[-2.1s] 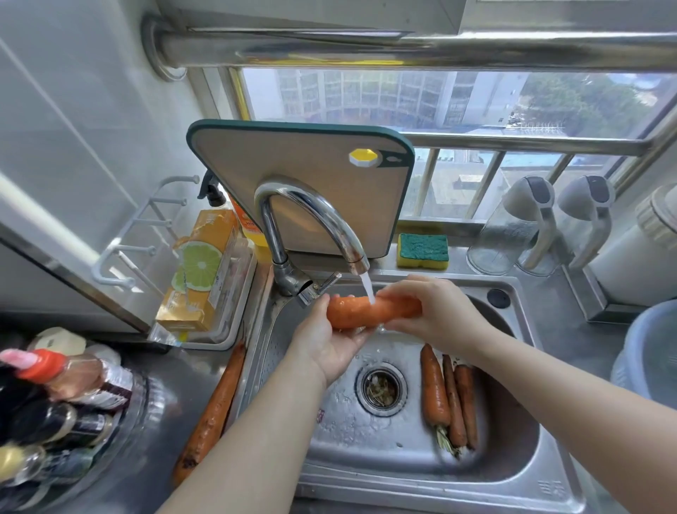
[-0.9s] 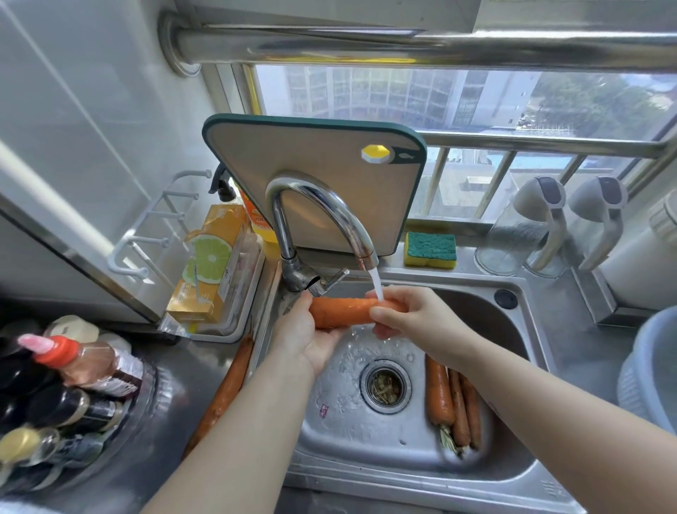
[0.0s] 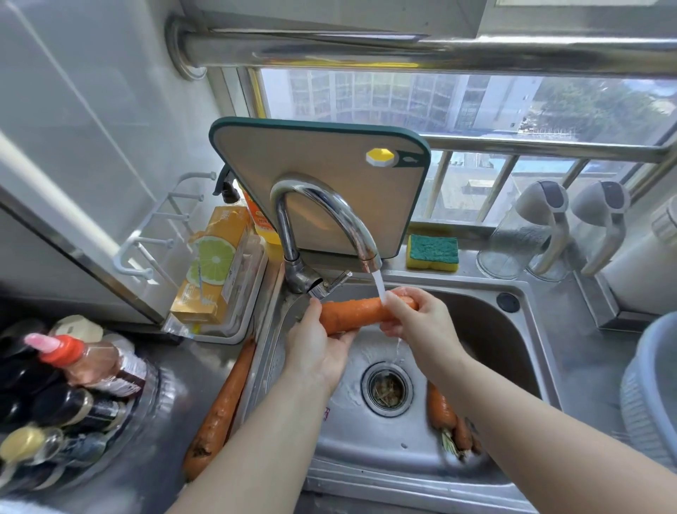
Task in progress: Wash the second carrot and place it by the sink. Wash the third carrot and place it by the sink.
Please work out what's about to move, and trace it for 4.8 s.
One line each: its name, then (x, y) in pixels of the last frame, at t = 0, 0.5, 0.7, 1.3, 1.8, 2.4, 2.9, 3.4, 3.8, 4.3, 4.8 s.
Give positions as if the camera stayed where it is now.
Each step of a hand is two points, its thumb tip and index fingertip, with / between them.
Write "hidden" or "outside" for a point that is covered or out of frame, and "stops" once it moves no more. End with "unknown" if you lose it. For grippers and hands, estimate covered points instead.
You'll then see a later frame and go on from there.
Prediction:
medium orange carrot: (365, 313) (357, 324) (365, 360) (198, 394) (200, 404) stops
thick carrot with green stem: (439, 403) (439, 403) (439, 403) (439, 403) (439, 403) (436, 381) (427, 384) (423, 389) (408, 357) (399, 342) (392, 325)
left hand: (321, 297)/(327, 303) (331, 326)/(326, 312) (367, 387)/(354, 350) (194, 401)/(177, 396) (250, 371)/(244, 345) (364, 384)/(366, 368) (364, 377)/(365, 367) (380, 323)/(396, 329) (359, 314)/(370, 317) (384, 314)/(379, 316) (369, 340)/(370, 341)
right hand: (385, 294)/(383, 294) (391, 306)/(386, 305) (391, 320)/(388, 329) (315, 357)/(313, 361) (364, 377)/(364, 382) (423, 372)/(444, 361) (416, 374)/(422, 366) (400, 378)/(396, 354) (413, 380)/(421, 387) (393, 353)/(400, 359) (418, 295)/(413, 299)

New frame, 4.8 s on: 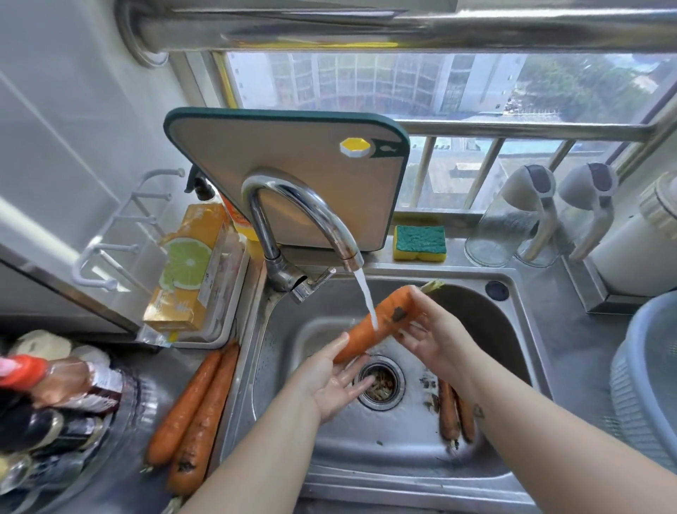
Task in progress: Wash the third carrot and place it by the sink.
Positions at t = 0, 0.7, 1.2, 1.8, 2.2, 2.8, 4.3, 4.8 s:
thick carrot with green stem: (377, 325) (358, 345) (358, 334) (355, 339) (358, 342) (358, 361) (379, 346) (384, 345)
left hand: (356, 339)/(357, 340) (346, 334)/(351, 359) (350, 322)/(356, 348) (351, 330)/(350, 351) (355, 322)/(369, 346) (356, 332)/(373, 372) (371, 314)/(384, 331) (369, 323)/(381, 340)
right hand: (404, 290)/(399, 294) (359, 326)/(358, 318) (358, 332)/(363, 304) (361, 327)/(360, 312) (365, 330)/(373, 301) (369, 331)/(370, 320) (381, 304)/(386, 310) (392, 302)/(394, 309)

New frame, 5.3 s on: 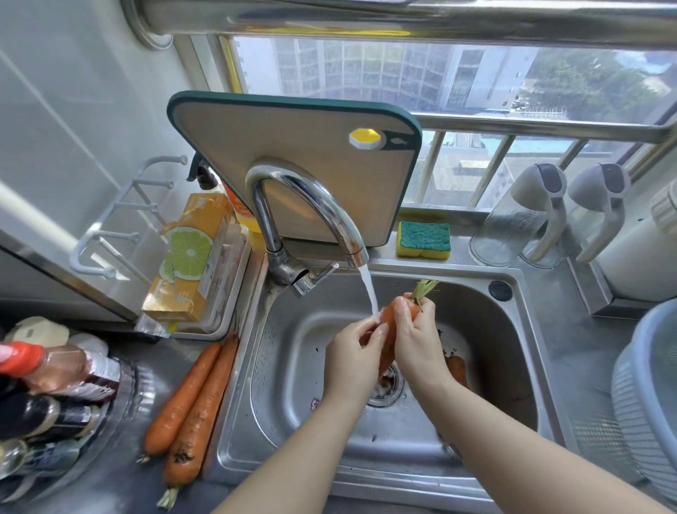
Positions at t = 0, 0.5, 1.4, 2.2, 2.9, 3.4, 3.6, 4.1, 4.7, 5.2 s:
thick carrot with green stem: (390, 337) (388, 335) (381, 341) (383, 338) (368, 345) (371, 359) (372, 366) (372, 359) stops
left hand: (384, 324)/(389, 316) (376, 317)/(390, 317) (377, 323)/(379, 310) (370, 313)/(382, 327) (371, 355)/(361, 338) (371, 370)/(358, 369) (371, 377)/(359, 375) (373, 368)/(359, 369) (369, 368)/(358, 360) (366, 367)/(358, 351)
right hand: (400, 295)/(402, 296) (401, 292)/(407, 290) (385, 297)/(388, 288) (392, 307)/(391, 303) (386, 334)/(372, 323) (376, 351)/(370, 343) (376, 352)/(373, 347) (378, 355)/(374, 344) (374, 350)/(369, 341) (379, 351)/(371, 338)

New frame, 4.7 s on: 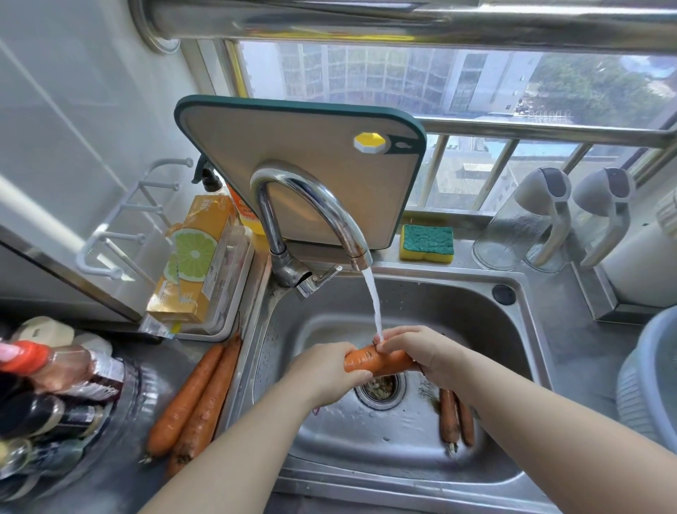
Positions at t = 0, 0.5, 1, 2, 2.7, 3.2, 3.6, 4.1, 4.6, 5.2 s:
thick carrot with green stem: (373, 361) (372, 359) (369, 357) (368, 350) (366, 349) (367, 347) (378, 342) (380, 352) (386, 337) (392, 341)
left hand: (371, 372)/(361, 363) (369, 370)/(361, 354) (369, 366)/(361, 347) (370, 359)/(363, 338) (366, 359)/(358, 335) (374, 354)/(372, 323) (387, 349)/(384, 317) (376, 367)/(358, 338) (383, 316)/(360, 345) (390, 347)/(404, 310)
right hand: (376, 353)/(372, 345) (382, 354)/(374, 341) (383, 350)/(374, 337) (383, 346)/(376, 329) (383, 347)/(370, 332) (379, 337)/(370, 326) (381, 361)/(391, 340) (360, 324)/(373, 362) (398, 354)/(389, 322) (401, 372)/(400, 356)

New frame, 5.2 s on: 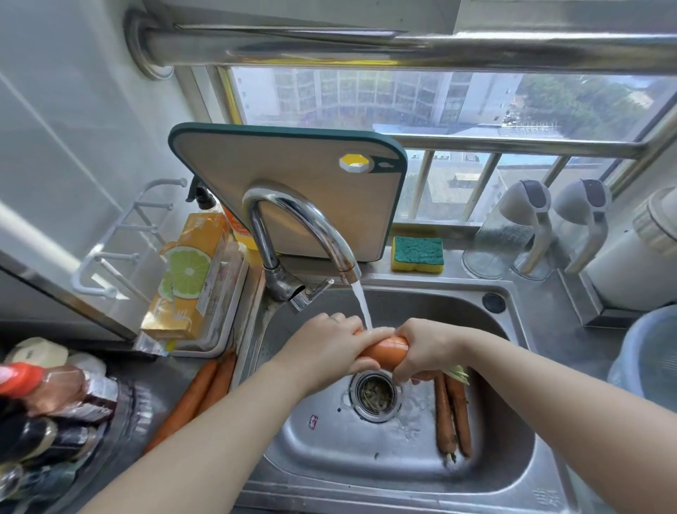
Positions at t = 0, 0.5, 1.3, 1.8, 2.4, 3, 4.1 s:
thick carrot with green stem: (384, 352) (368, 346) (382, 343) (364, 347) (379, 355) (364, 350) (414, 351)
left hand: (382, 358)/(396, 321) (367, 315)/(354, 361) (355, 354)/(360, 348) (350, 367)/(346, 359) (337, 345)/(343, 340) (358, 373)/(342, 375) (363, 331)/(370, 329)
right hand: (394, 382)/(392, 367) (390, 353)/(383, 332) (410, 354)/(402, 333) (380, 348)/(370, 338) (353, 374)/(374, 370) (360, 374)/(382, 348) (420, 381)/(437, 366)

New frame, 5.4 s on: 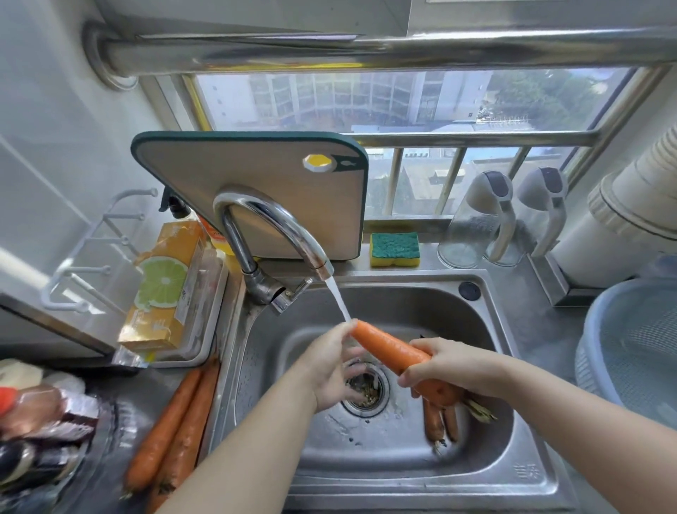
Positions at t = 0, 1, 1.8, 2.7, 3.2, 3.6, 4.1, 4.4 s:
thick carrot with green stem: (405, 361) (341, 321) (324, 333) (341, 350) (339, 357) (327, 371) stops
left hand: (358, 324)/(373, 332) (319, 291)/(290, 291) (286, 326)/(266, 309) (358, 348)/(333, 319) (363, 353)/(340, 320) (360, 350)/(344, 324) (361, 345)/(346, 312) (360, 344)/(345, 314)
right hand: (396, 386)/(395, 368) (333, 328)/(335, 320) (343, 335)/(338, 312) (332, 319)/(331, 326) (337, 330)/(333, 327) (343, 332)/(329, 319) (342, 322)/(329, 319) (343, 327)/(328, 321)

